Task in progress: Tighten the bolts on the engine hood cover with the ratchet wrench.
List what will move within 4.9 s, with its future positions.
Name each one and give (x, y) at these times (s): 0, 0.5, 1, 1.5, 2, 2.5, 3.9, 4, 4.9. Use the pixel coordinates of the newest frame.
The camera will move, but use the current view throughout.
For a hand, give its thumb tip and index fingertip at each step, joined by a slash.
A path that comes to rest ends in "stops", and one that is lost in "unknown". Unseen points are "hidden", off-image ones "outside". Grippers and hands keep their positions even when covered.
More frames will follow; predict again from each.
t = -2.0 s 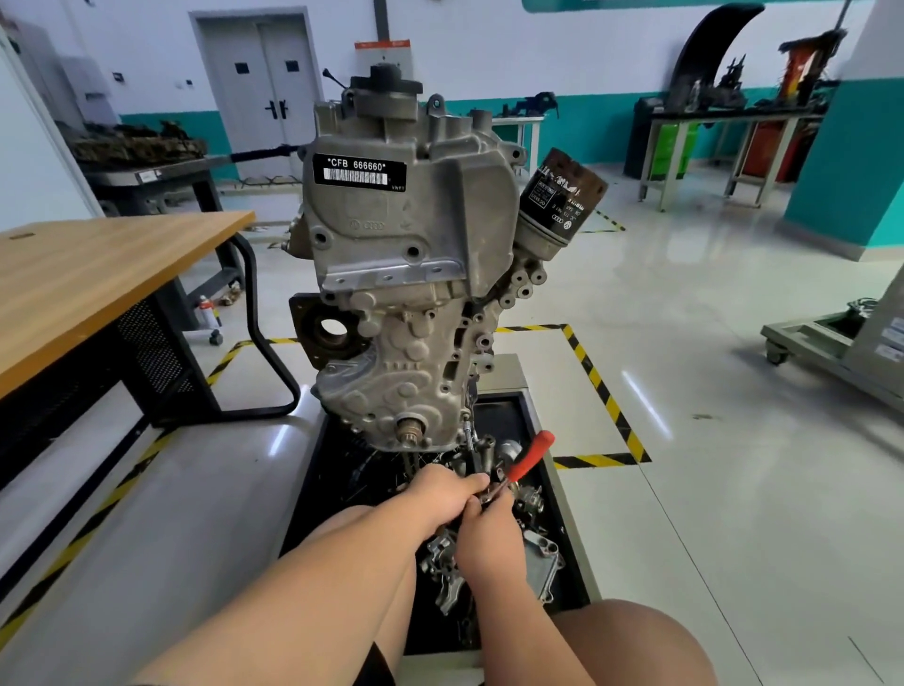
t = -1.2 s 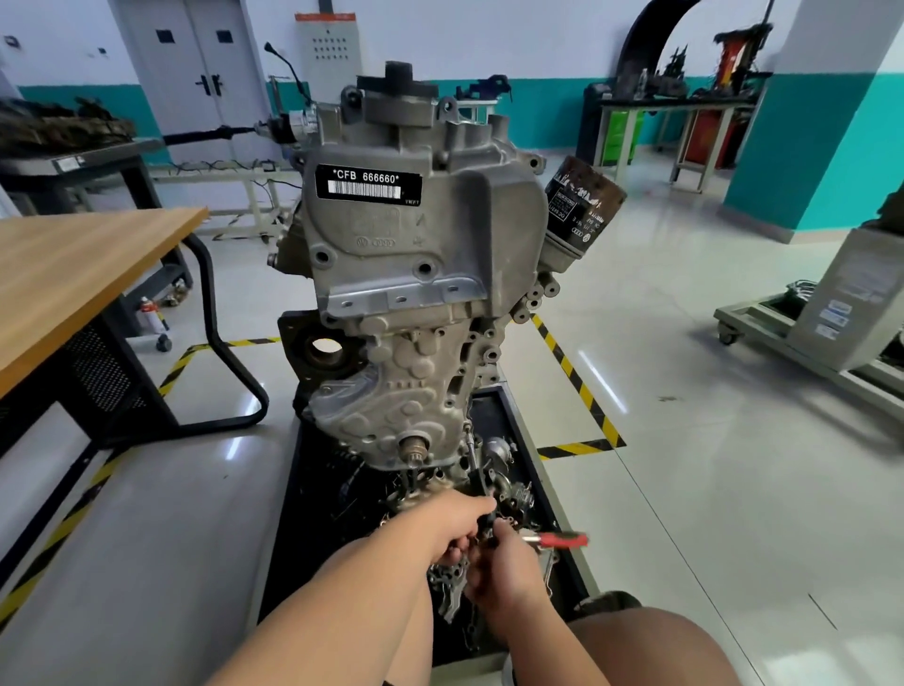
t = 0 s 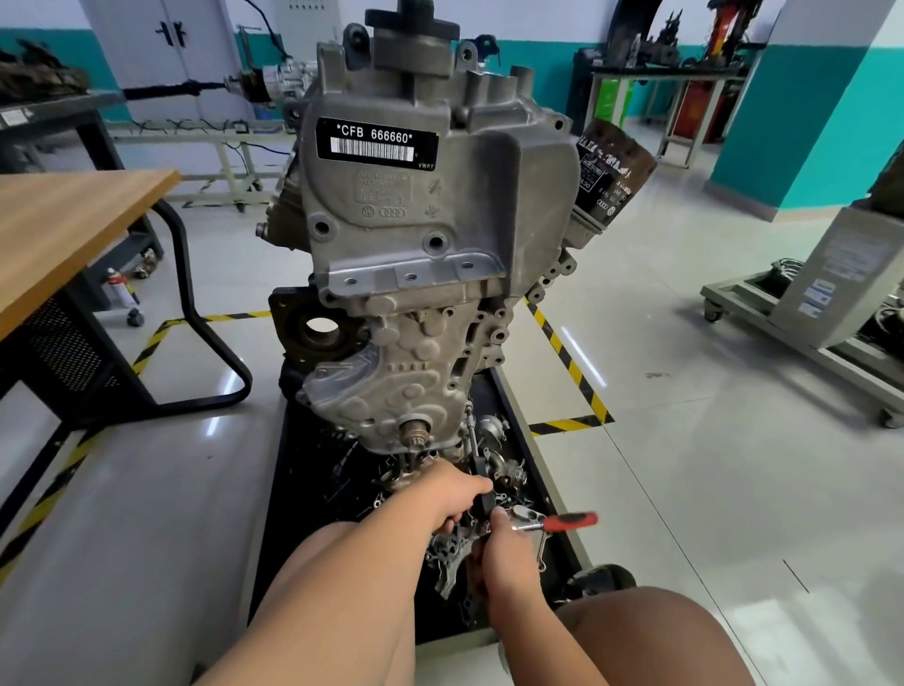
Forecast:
red-handled ratchet wrench with extension: (520, 525) (520, 511) (496, 517) (506, 489) (499, 517) (501, 514) (526, 521) (524, 506) (508, 523)
right hand: (498, 510)/(473, 534) (487, 506)/(480, 511) (493, 509)/(473, 526) (489, 504)/(502, 480) (501, 509)/(482, 523) (505, 502)/(479, 525) (504, 503)/(482, 523) (503, 498)/(500, 500) (498, 500)/(485, 518)

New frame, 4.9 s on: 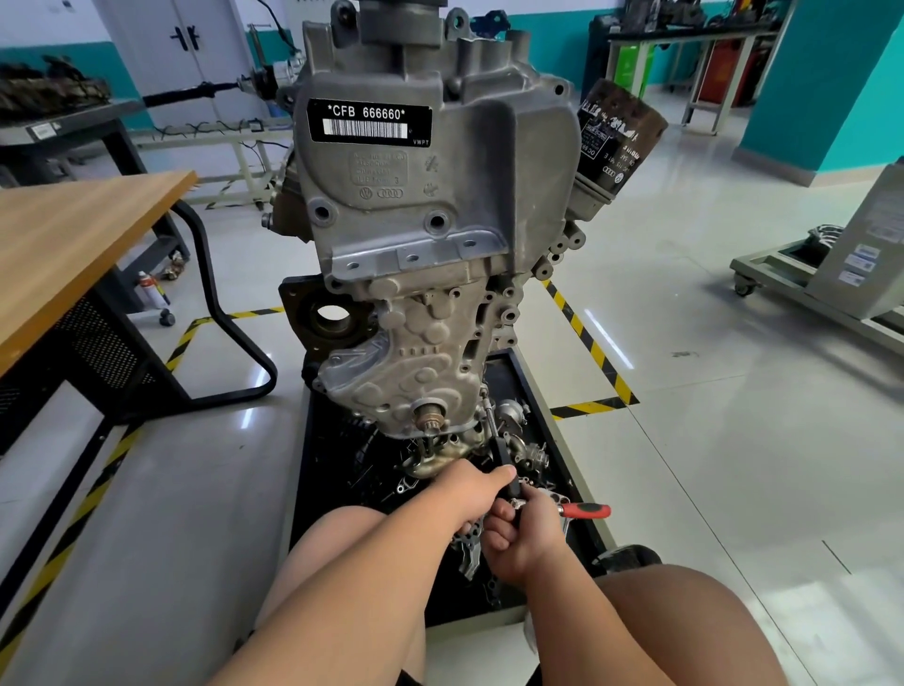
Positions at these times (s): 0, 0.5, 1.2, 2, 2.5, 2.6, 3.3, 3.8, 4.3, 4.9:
red-handled ratchet wrench with extension: (525, 504) (522, 479) (539, 486) (489, 497) (511, 491) (535, 491) (489, 497) (511, 493) (534, 486) (495, 498)
right hand: (515, 481)/(502, 499) (504, 469)/(522, 449) (501, 477)/(497, 492) (493, 501)/(522, 452) (488, 499)/(486, 491) (488, 494)/(493, 494) (490, 504)/(526, 457) (480, 520)/(474, 499) (484, 507)/(484, 494) (475, 515)/(476, 485)

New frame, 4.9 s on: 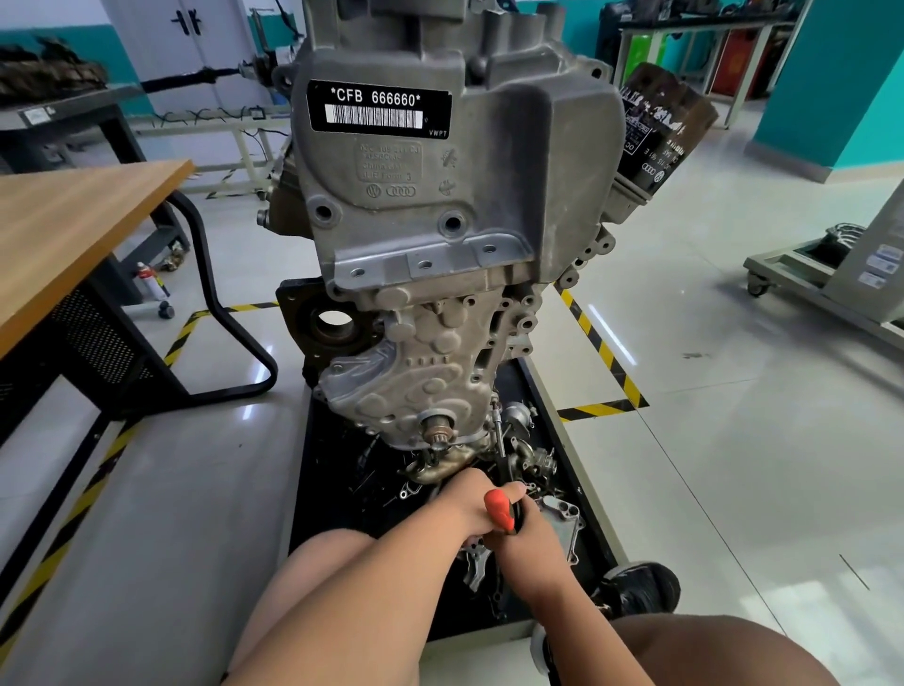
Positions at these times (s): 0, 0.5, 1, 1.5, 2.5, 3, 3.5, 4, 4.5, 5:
red-handled ratchet wrench with extension: (507, 519) (556, 514) (501, 508) (567, 505) (528, 506) (581, 485) (633, 486) (622, 484) (596, 497) (555, 471)
small metal bolt: hidden hidden hidden hidden hidden hidden hidden (459, 420) (478, 415) (510, 372)
handful of dark bolts: hidden hidden hidden hidden (475, 493) (482, 465) (489, 439) (440, 429) hidden hidden
left hand: (521, 482)/(492, 515) (531, 479)/(497, 509) (519, 475)/(494, 508) (518, 471)/(500, 501) (481, 472)/(497, 468) (496, 430)/(493, 452) (500, 415)/(517, 426) (451, 397)/(468, 405) (474, 397)/(484, 411) (505, 371)/(522, 378)
right hand: (485, 538)/(486, 504) (495, 533)/(512, 535) (498, 521)/(505, 478) (512, 499)/(512, 507) (492, 528)/(494, 524) (539, 516)/(556, 519) (568, 514)/(565, 497) (569, 520)/(544, 517) (568, 536)/(587, 538) (565, 511)/(565, 505)

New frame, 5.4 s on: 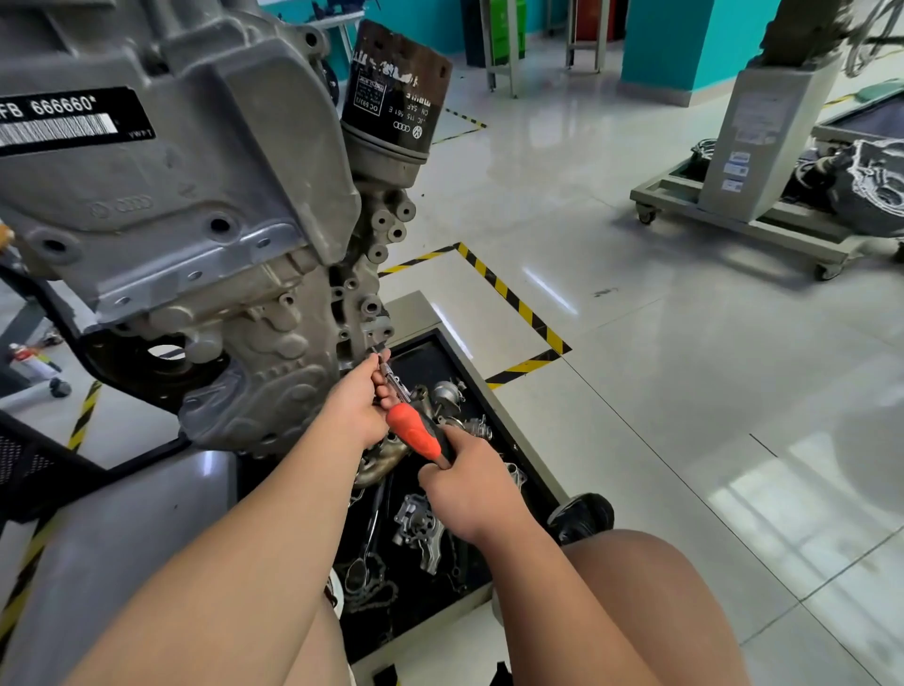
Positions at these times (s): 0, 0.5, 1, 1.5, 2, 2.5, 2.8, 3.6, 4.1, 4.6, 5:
red-handled ratchet wrench with extension: (427, 438) (413, 440) (444, 439) (438, 461) (439, 454) (453, 463) (455, 465) (461, 457) (438, 468) (430, 451) (440, 449)
left hand: (379, 357)/(393, 354) (377, 354)/(391, 355) (399, 384)/(414, 399) (408, 391)/(425, 416) (414, 395)/(414, 421) (397, 401)/(415, 428) (403, 406)/(412, 434) (407, 410)/(407, 433) (412, 408)/(415, 440) (412, 409)/(409, 440) (405, 402)/(417, 432)
right hand: (429, 470)/(423, 467) (417, 465)/(411, 459) (411, 468)/(401, 456) (416, 429)/(391, 450) (403, 457)/(422, 427) (424, 441)/(383, 456) (427, 439)/(384, 460) (433, 440)/(401, 470) (441, 437)/(397, 463) (391, 465)/(411, 424) (396, 460)/(405, 434)

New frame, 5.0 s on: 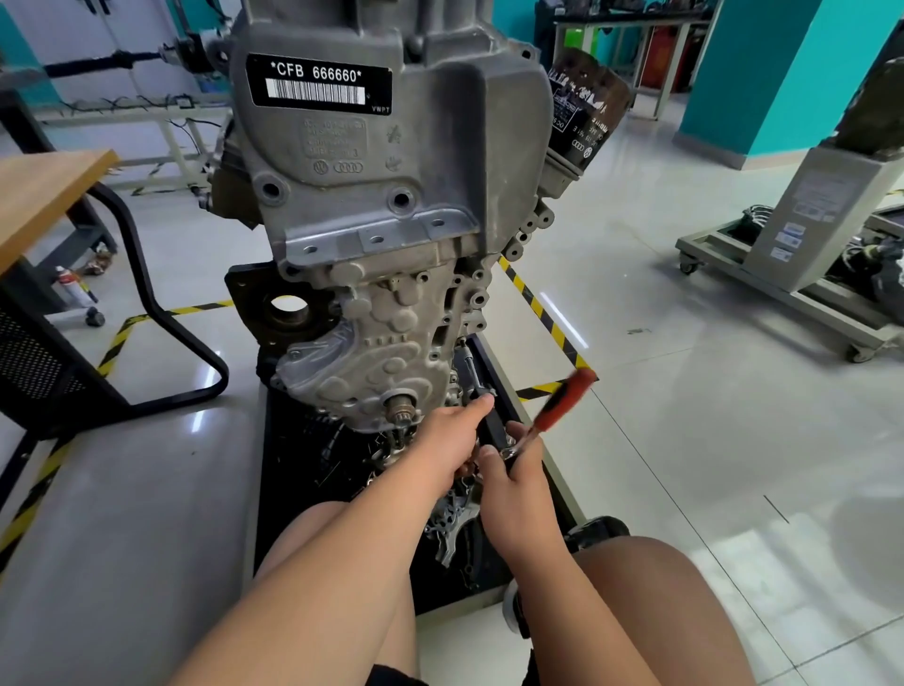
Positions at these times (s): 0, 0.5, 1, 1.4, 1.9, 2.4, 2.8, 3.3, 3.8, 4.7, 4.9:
red-handled ratchet wrench with extension: (521, 443) (514, 452) (512, 441) (517, 456) (509, 460) (514, 446) (507, 456) (531, 464) (513, 450) (506, 455) (533, 459)
left hand: (490, 394)/(490, 424) (498, 399)/(500, 432) (506, 404)/(505, 435) (498, 403)/(501, 441) (501, 406)/(494, 433) (504, 404)/(498, 430) (500, 415)/(497, 440) (505, 413)/(497, 442) (509, 416)/(500, 442) (502, 409)/(496, 440) (504, 413)/(490, 441)
right hand: (487, 444)/(499, 422) (517, 431)/(478, 441) (479, 449)/(505, 407) (516, 432)/(485, 456) (509, 441)/(479, 464) (481, 449)/(518, 414) (513, 442)/(486, 461) (510, 441)/(485, 457) (486, 454)/(513, 408) (514, 439)/(485, 462) (508, 443)/(484, 459)

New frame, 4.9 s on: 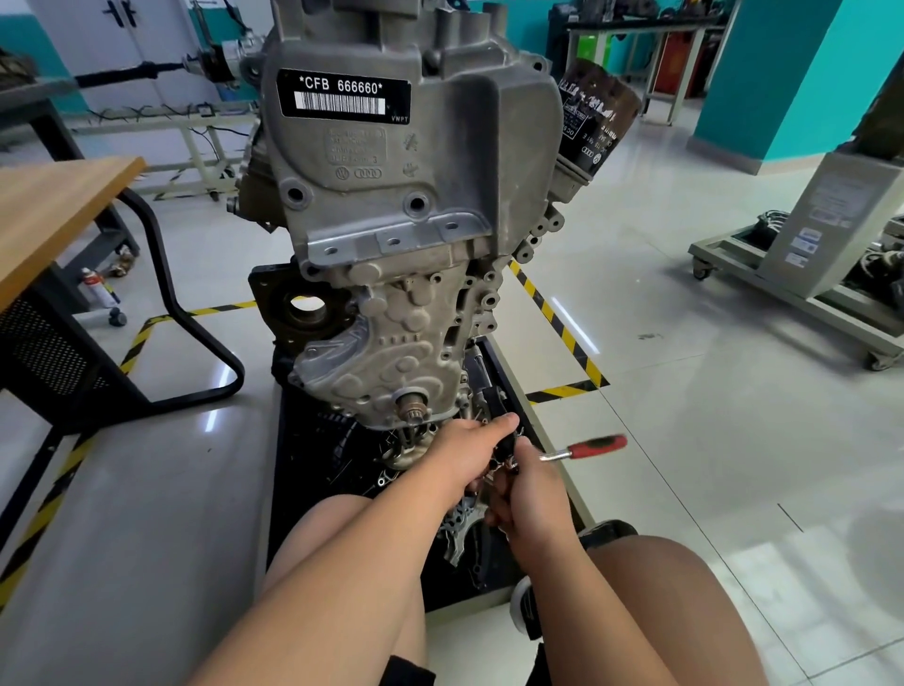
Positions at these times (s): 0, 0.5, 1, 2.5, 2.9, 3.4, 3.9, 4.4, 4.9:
red-handled ratchet wrench with extension: (541, 457) (538, 447) (521, 450) (518, 450) (520, 458) (528, 440) (520, 452) (522, 460) (534, 441)
right hand: (517, 441)/(493, 456) (505, 436)/(506, 425) (528, 433)/(489, 439) (522, 437)/(493, 449) (519, 438)/(494, 447) (504, 438)/(521, 416) (521, 436)/(494, 449) (525, 434)/(501, 475) (506, 435)/(528, 419)

